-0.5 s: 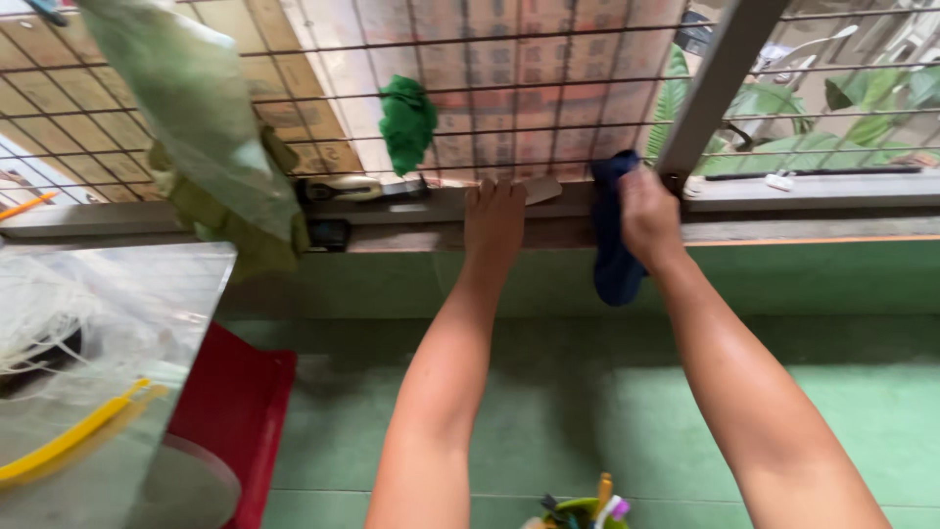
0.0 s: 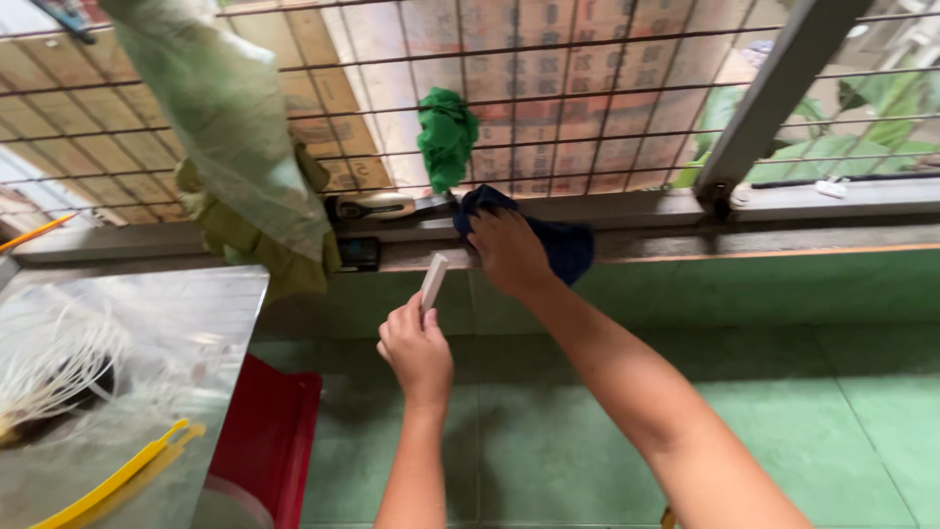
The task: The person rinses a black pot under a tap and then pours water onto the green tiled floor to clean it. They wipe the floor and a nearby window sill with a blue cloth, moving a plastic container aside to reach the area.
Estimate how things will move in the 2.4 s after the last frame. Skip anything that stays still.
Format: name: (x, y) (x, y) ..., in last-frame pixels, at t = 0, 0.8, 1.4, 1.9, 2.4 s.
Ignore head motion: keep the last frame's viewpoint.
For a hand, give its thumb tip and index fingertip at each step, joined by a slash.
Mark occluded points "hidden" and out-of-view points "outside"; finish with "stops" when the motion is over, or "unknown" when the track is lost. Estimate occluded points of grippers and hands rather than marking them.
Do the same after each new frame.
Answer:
dark blue cloth: (529, 235) (530, 252) (508, 265) (688, 258) (607, 265)
small white rectangular bar with black lettering: (433, 281) (391, 319) (400, 313) (461, 264) (464, 249)
left hand: (434, 312)/(422, 293) (393, 344)/(382, 329) (388, 339)/(379, 318) (435, 274)/(441, 254) (435, 250)/(440, 233)
right hand: (478, 235)/(478, 222) (490, 279)/(479, 262) (501, 279)/(493, 270) (683, 270)/(679, 256) (580, 281)/(570, 268)

